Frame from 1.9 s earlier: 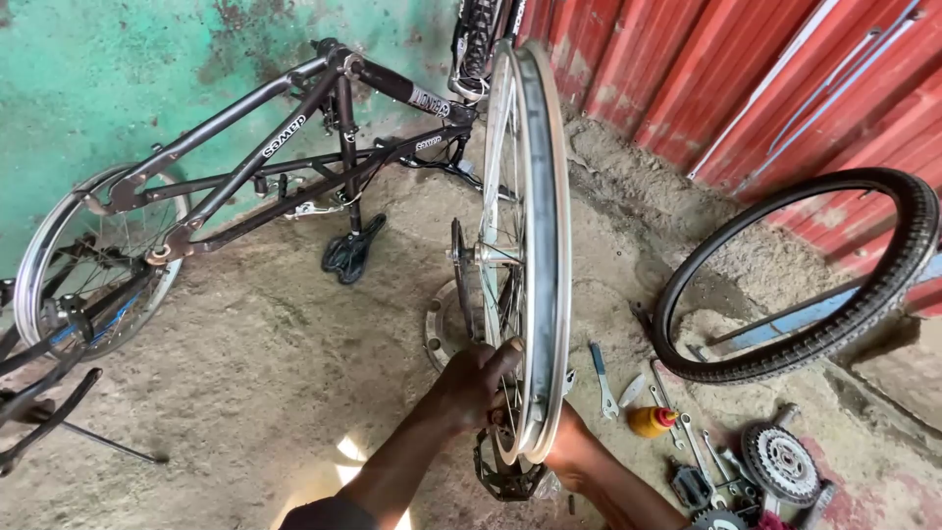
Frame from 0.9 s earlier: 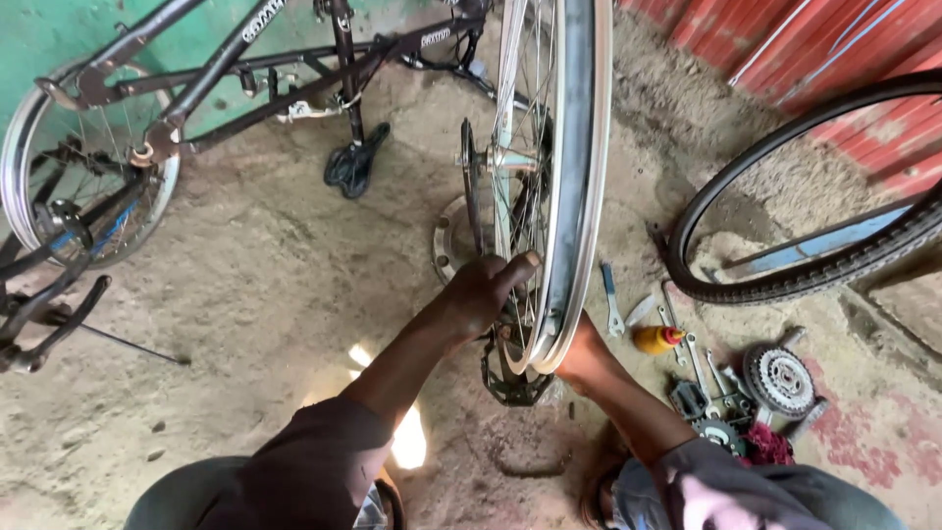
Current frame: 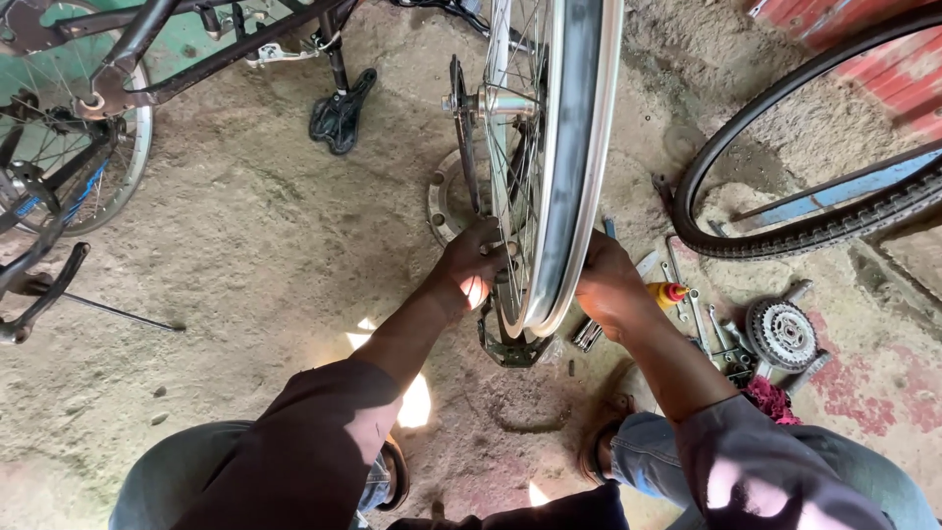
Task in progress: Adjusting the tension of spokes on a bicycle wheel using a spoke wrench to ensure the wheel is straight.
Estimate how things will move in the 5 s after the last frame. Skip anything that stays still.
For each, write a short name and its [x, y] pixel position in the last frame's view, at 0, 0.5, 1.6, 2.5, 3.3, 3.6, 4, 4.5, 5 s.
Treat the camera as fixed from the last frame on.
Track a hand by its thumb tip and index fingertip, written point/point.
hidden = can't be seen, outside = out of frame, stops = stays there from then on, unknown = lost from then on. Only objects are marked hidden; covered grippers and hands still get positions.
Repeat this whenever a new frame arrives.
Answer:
left hand: [508, 241]/[492, 220] [518, 257]/[516, 235] [436, 184]/[467, 207] [510, 224]/[531, 233] [471, 198]/[498, 214] [503, 236]/[504, 231] [507, 257]/[506, 254] [495, 234]/[504, 243] [532, 249]/[544, 244]
right hand: [547, 265]/[533, 267] [554, 258]/[541, 257] [556, 269]/[545, 256] [563, 268]/[544, 260] [572, 269]/[550, 266] [575, 268]/[553, 267] [582, 270]/[560, 272] [574, 272]/[554, 276] [574, 254]/[551, 245]

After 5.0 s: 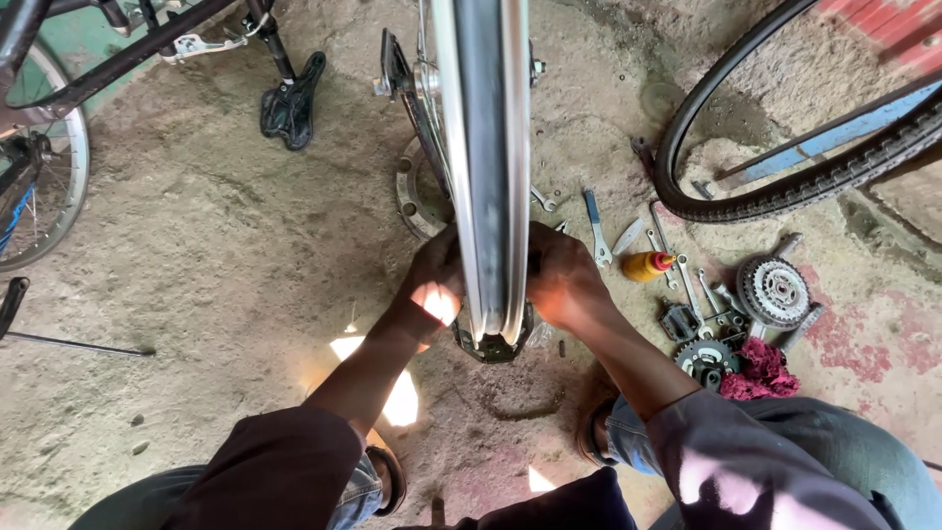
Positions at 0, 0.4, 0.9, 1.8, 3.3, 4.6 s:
silver spoked bicycle wheel without tire: [478, 110] [460, 120] [511, 110] [488, 117] [492, 107] [470, 110]
left hand: [488, 247]/[502, 238] [496, 247]/[504, 245] [483, 252]/[489, 240] [481, 251]/[484, 258] [483, 249]/[489, 249] [496, 259]/[489, 269]
right hand: [540, 243]/[515, 235] [524, 260]/[503, 246] [499, 277]/[480, 277] [487, 278]/[468, 286] [458, 292]/[434, 293] [521, 278]/[497, 259]

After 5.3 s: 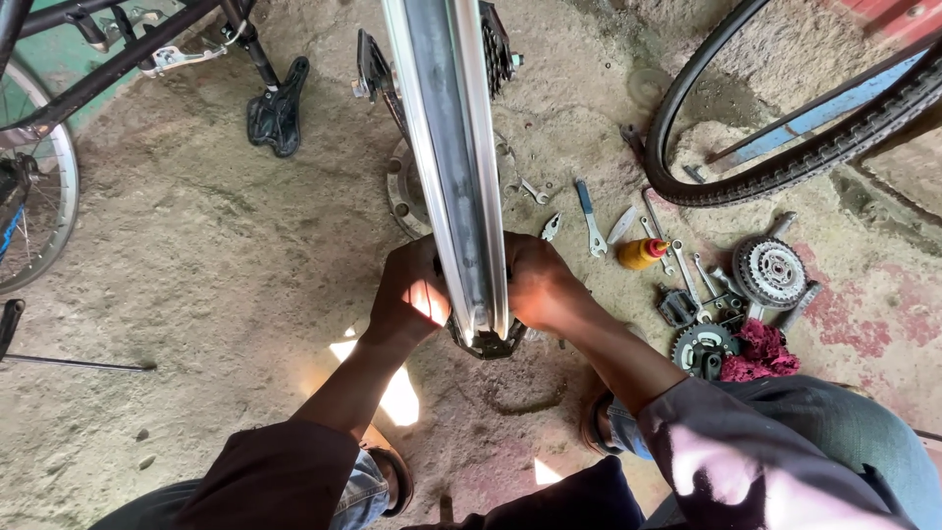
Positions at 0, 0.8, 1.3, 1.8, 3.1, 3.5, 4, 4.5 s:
silver spoked bicycle wheel without tire: [445, 110] [501, 88] [485, 93] [455, 100] [468, 97] [478, 96] [493, 100] [471, 115]
left hand: [476, 264]/[472, 277] [451, 255]/[456, 261] [461, 259]/[451, 262] [420, 233]/[435, 261] [457, 258]/[465, 284] [458, 269]/[458, 272] [446, 234]/[436, 213] [388, 190]/[444, 228]
right hand: [531, 253]/[484, 248] [517, 261]/[496, 253] [477, 271]/[466, 263] [492, 257]/[489, 250] [480, 267]/[481, 255] [428, 274]/[434, 258] [449, 253]/[463, 234] [492, 227]/[511, 217]

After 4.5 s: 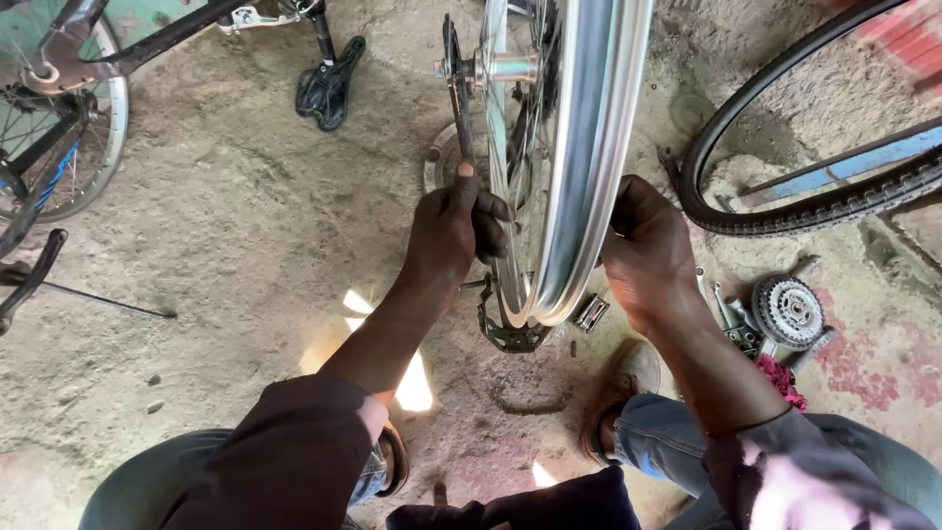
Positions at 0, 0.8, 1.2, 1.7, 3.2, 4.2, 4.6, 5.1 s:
silver spoked bicycle wheel without tire: [562, 103] [565, 99] [564, 102] [502, 94] [568, 95] stops
left hand: [467, 166]/[509, 211] [496, 178]/[525, 186] [498, 169]/[526, 189] [516, 179]/[509, 184] [501, 178]/[531, 196] [484, 181]/[500, 195] [484, 182]/[490, 195] [492, 195]/[499, 200]
right hand: [567, 212]/[586, 206] [566, 214]/[579, 203] [564, 233]/[566, 230] [547, 279]/[538, 287] [576, 260]/[583, 260] stops

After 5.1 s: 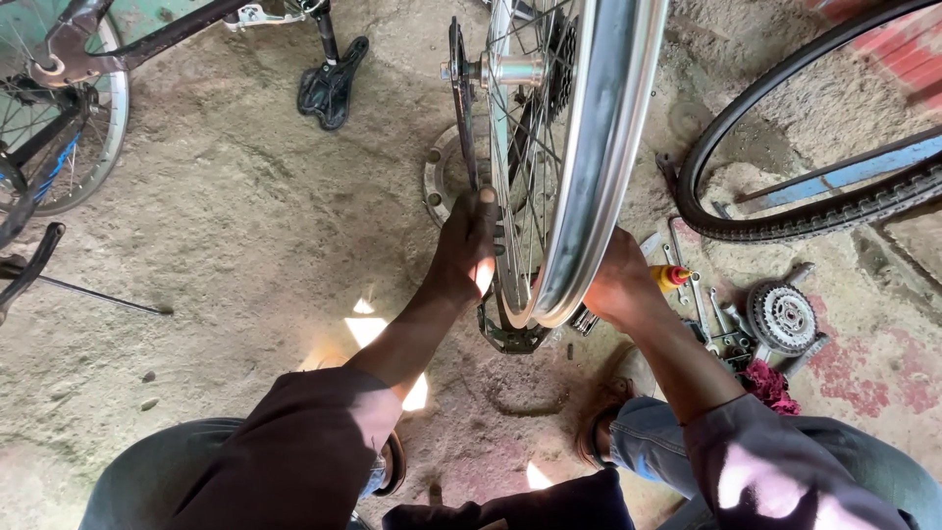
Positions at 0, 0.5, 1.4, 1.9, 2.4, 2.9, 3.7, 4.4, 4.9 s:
silver spoked bicycle wheel without tire: [567, 103] [551, 101] [582, 78] [571, 74] [589, 83] [575, 104] [547, 105] [562, 110] [554, 108]
left hand: [495, 196]/[501, 201] [509, 216]/[506, 206] [506, 235]/[507, 230] [514, 265]/[516, 256] [491, 245]/[498, 251] [507, 231]/[511, 239] [510, 247]/[515, 244] [504, 245]/[510, 237] [504, 255]/[511, 243]
right hand: [574, 259]/[577, 259] [562, 253]/[562, 245] [543, 248]/[532, 248] [528, 263]/[520, 247] [541, 254]/[534, 246] [576, 243]/[571, 234] [560, 244]/[558, 233] [560, 240]/[558, 228] [549, 239]/[549, 227]

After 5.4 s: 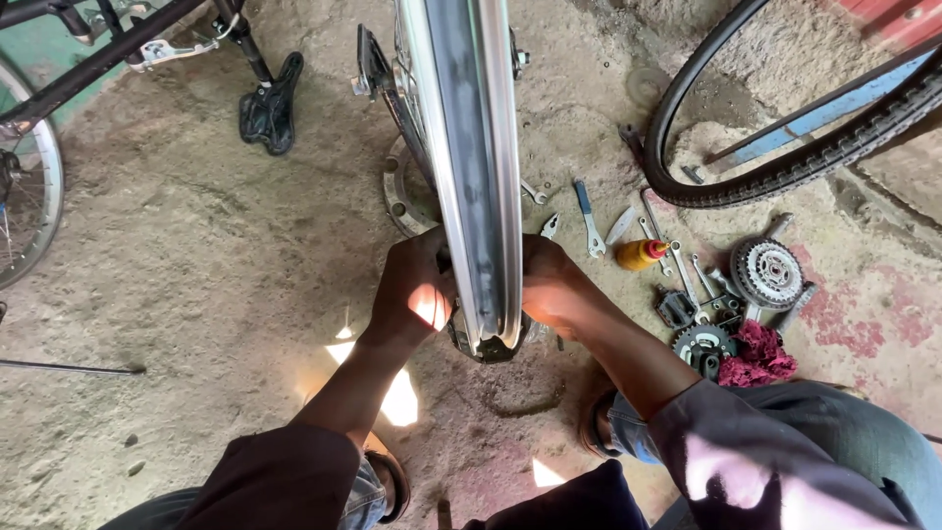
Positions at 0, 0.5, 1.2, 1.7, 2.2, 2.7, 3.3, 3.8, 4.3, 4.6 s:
silver spoked bicycle wheel without tire: [461, 110] [478, 114] [483, 110] [494, 98] [493, 97] [495, 98] [498, 98] [496, 97] [489, 100] [491, 102]
left hand: [469, 258]/[479, 254] [454, 248]/[462, 247] [458, 245]/[435, 257] [467, 269]/[463, 252] [458, 241]/[464, 244] [471, 246]/[466, 254] [459, 224]/[452, 210] [434, 212]/[463, 236] [396, 199]/[414, 215] [433, 206]/[457, 211]
right hand: [509, 240]/[510, 226] [505, 238]/[505, 224] [514, 239]/[513, 223] [505, 251]/[502, 234] [476, 254]/[474, 235] [464, 260]/[462, 241] [481, 244]/[478, 226] [529, 223]/[524, 204] [516, 231]/[520, 222] [517, 238]/[515, 230]

